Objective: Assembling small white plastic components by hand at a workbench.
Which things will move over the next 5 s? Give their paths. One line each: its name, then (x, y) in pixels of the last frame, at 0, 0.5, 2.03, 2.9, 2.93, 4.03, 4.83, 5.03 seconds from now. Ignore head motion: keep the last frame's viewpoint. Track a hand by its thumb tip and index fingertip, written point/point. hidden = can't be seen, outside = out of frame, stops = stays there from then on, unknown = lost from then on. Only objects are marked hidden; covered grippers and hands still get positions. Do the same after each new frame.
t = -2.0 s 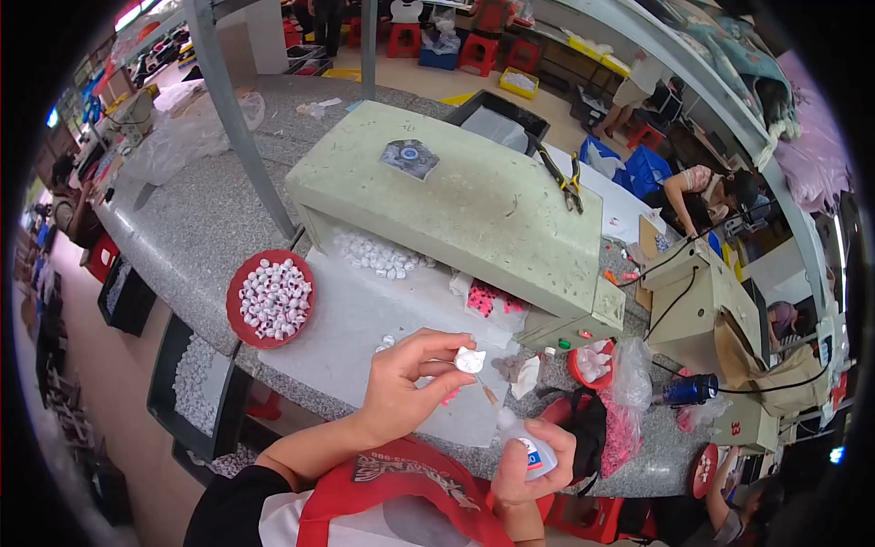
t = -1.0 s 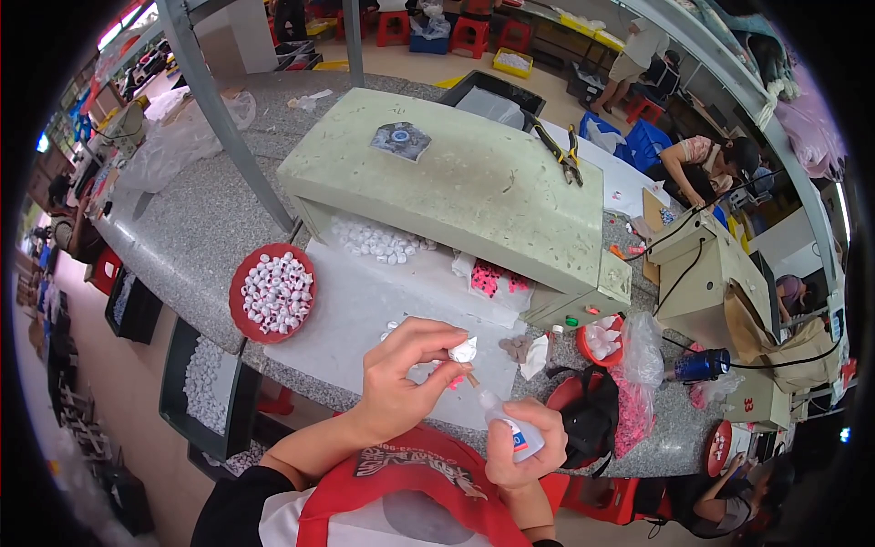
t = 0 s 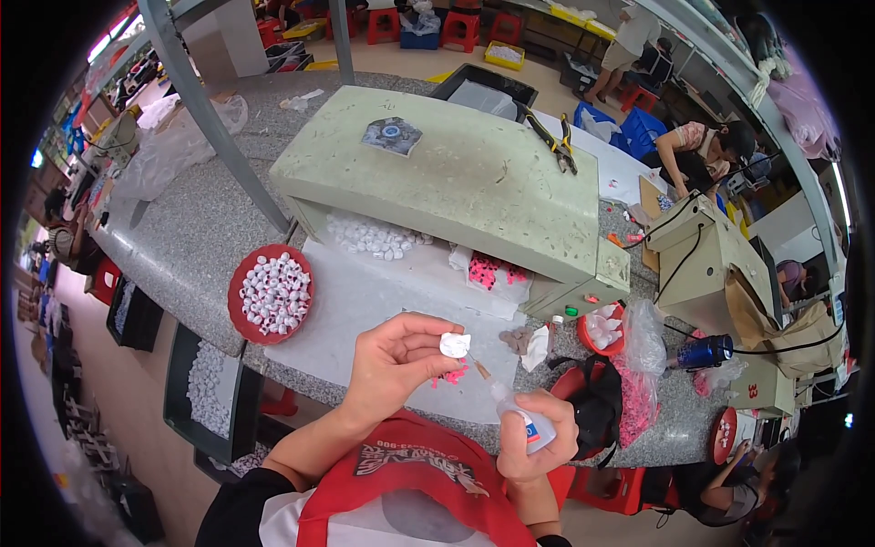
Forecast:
glue bottle: (528, 423) (531, 417) (522, 354) (509, 374) (508, 373) (512, 372) (485, 365) (481, 366)
white plastic piece: (456, 342) (455, 340) (433, 330) (461, 353) (459, 353) (465, 361) hidden hidden
small pink plastic part: hidden hidden (474, 345) (464, 362) (463, 363) hidden hidden hidden
right hand: (505, 410)/(526, 395) (508, 411)/(519, 394) (481, 345)/(483, 340) (461, 371)/(472, 347) (460, 370)/(471, 348) (462, 371)/(473, 352) stops

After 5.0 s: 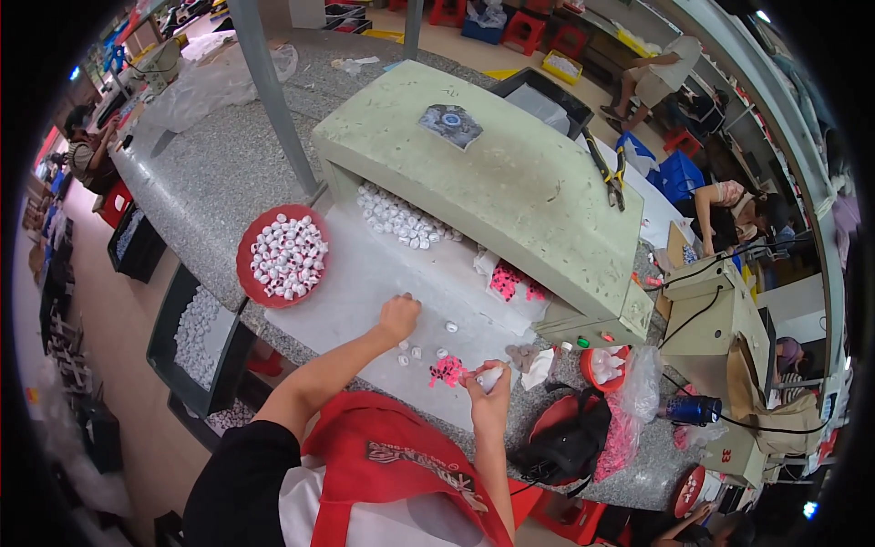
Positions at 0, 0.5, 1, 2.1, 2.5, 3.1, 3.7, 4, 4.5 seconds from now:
glue bottle: (489, 377) (553, 428) (536, 438) (537, 448) (538, 450) (538, 424) (539, 401) (538, 411) (534, 412)
white plastic piece: hidden (492, 343) (493, 350) (491, 361) (488, 359) (490, 359) (498, 368) (498, 383) (496, 386)
left hand: (421, 314)/(425, 303) (487, 355)/(501, 322) (485, 364)/(502, 330) (480, 370)/(496, 341) (475, 374)/(491, 341) (477, 375)/(494, 341) (490, 378)/(508, 350) (485, 394)/(507, 370) (490, 389)/(506, 375)
right hand: (471, 377)/(488, 364) (542, 426)/(560, 402) (516, 426)/(540, 411) (519, 440)/(538, 423) (519, 440)/(536, 422) (460, 362)/(472, 360) (505, 394)/(510, 388) (502, 397)/(514, 389) (497, 396)/(509, 384)

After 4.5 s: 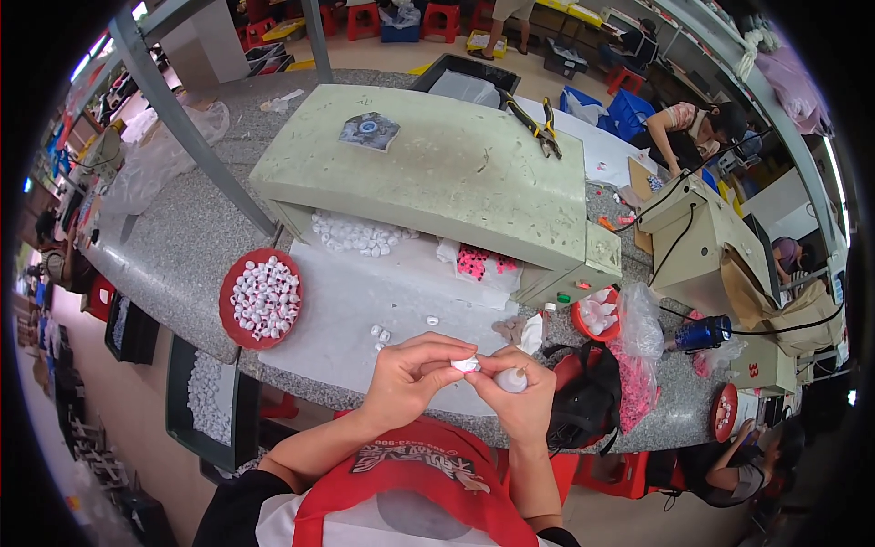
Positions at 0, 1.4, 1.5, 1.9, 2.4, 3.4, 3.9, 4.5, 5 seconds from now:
glue bottle: (511, 380) (440, 367) (460, 361) (468, 360) (490, 357) (511, 422) stops
white plastic piece: (465, 364) (403, 354) (335, 315) hidden hidden hidden hidden hidden hidden
white plastic piece: hidden hidden hidden hidden (424, 317) (440, 350) stops
left hand: (459, 368)/(470, 350) (395, 356)/(396, 344) (339, 326)/(336, 313) (390, 332)/(391, 330) (409, 312)/(422, 299) (437, 368)/(438, 334) (433, 370)/(438, 335) unknown
right hand: (470, 373)/(478, 359) (425, 364)/(428, 358) (435, 357)/(438, 353) (443, 355)/(448, 349) (463, 360)/(480, 335) (488, 416)/(503, 399) (480, 413)/(496, 400) (490, 415)/(507, 401) (489, 411)/(501, 395)

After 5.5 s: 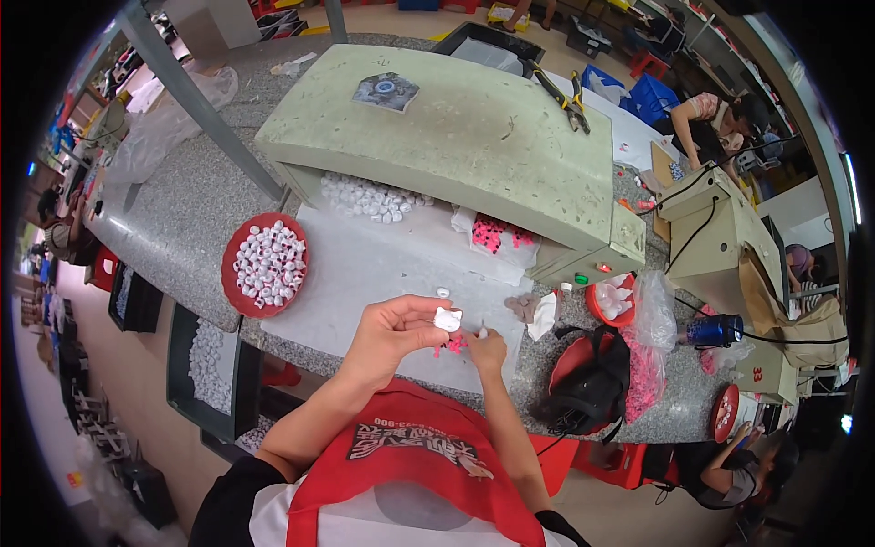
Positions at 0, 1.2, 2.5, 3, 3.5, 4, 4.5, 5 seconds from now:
glue bottle: (483, 334) (529, 342) (521, 366) (501, 345) (509, 358) (437, 342) (497, 339) (547, 377)
white plastic piece: (447, 319) (448, 318) (467, 344) (454, 318) (458, 349) (398, 340) hidden hidden
small pink plastic part: hidden (485, 341) hidden (456, 328) hidden hidden hidden hidden
left hand: (440, 337)/(447, 305) (443, 334)/(449, 305) (457, 357)/(470, 332) (444, 324)/(454, 307) (449, 359)/(456, 333) (388, 338)/(391, 328) (434, 314)/(436, 299) (439, 315)/(456, 273)
right hand: (471, 338)/(479, 338) (491, 342)/(491, 336) (470, 360)/(481, 346) (462, 336)/(477, 319) (464, 351)/(468, 337) (418, 340)/(420, 339) (474, 336)/(490, 322) (537, 378)/(552, 347)

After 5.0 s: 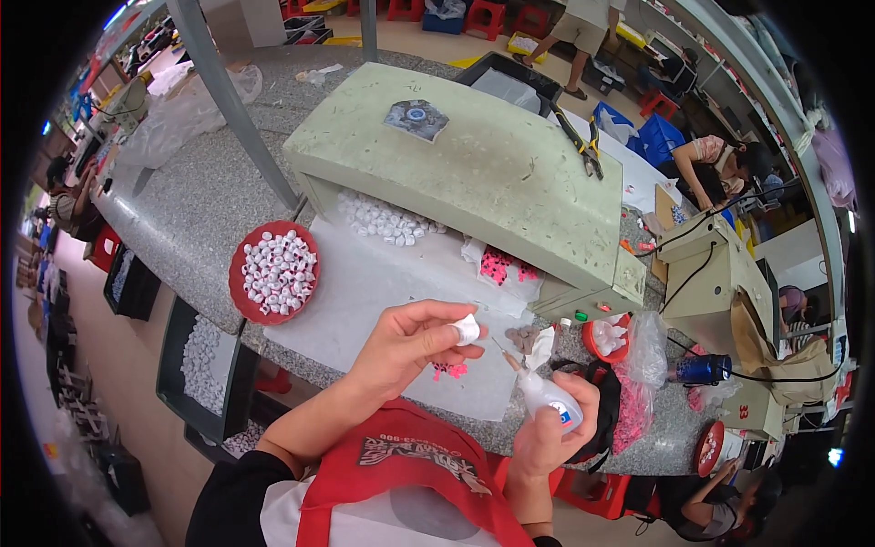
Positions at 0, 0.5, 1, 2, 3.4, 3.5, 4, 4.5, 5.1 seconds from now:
glue bottle: (551, 403) (539, 426) (531, 425) (542, 428) (531, 400) stops
white plastic piece: (466, 330) (473, 345) (471, 348) (469, 348) (480, 356) (480, 356) (485, 366) (481, 377) (475, 381)
small pink plastic part: hidden hidden hidden hidden (488, 367) (488, 367) (480, 375) (483, 387) hidden
left hand: (458, 342)/(475, 304) (467, 362)/(475, 323) (464, 365)/(475, 329) (459, 366)/(470, 330) (469, 373)/(478, 344) (473, 375)/(483, 347) (469, 382)/(486, 358) (471, 388)/(488, 369) (463, 390)/(476, 367)
right hand: (543, 404)/(558, 377) (516, 417)/(537, 401) (509, 413)/(527, 398) (520, 416)/(536, 404) (496, 380)/(498, 371) (496, 383)/(499, 373) (486, 378)/(497, 378) (481, 390)/(493, 375) (477, 389)/(488, 371)

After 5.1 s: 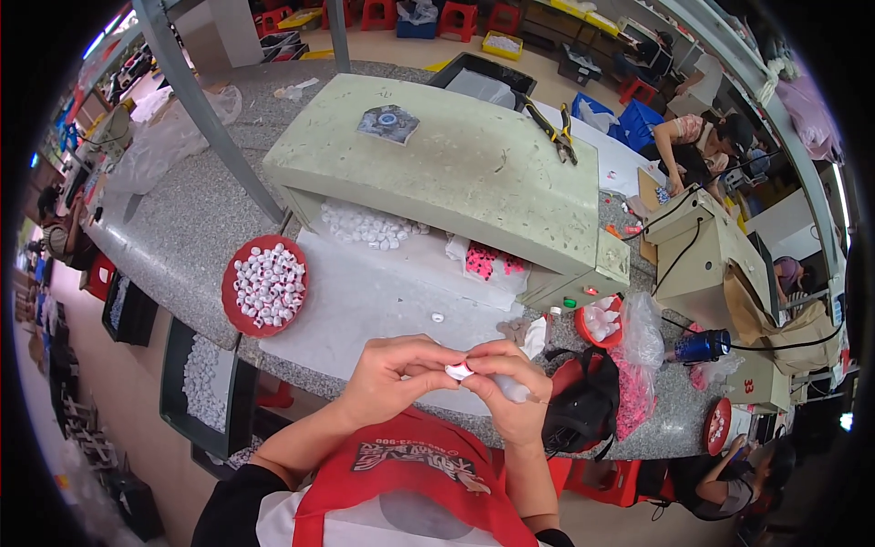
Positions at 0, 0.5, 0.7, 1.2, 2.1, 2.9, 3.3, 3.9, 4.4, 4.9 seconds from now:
glue bottle: (513, 388) (433, 369) (464, 363) (494, 356) (523, 413) (525, 413) (528, 413) (495, 342) (462, 356) (504, 373)
white plastic piece: (459, 371) (399, 362) hidden hidden hidden hidden hidden hidden hidden hidden
white plastic piece: hidden hidden hidden (409, 292) (447, 342) (446, 341) (445, 343) (432, 332) (440, 337) (454, 341)
left hand: (449, 380)/(459, 356) (397, 365)/(401, 359) (295, 311)/(283, 299) (396, 296)/(403, 272) (448, 357)/(444, 327) (444, 360)/(444, 329) (443, 362)/(441, 330) (435, 352)/(432, 323) (436, 356)/(440, 321) (446, 357)/(453, 328)
right hand: (463, 378)/(471, 360) (411, 367)/(411, 366) (439, 356)/(447, 348) (479, 359)/(500, 334) (503, 404)/(516, 386) (501, 402)/(513, 387) (507, 401)/(519, 386) (491, 346)/(492, 335) (456, 361)/(464, 353) (474, 361)/(476, 358)

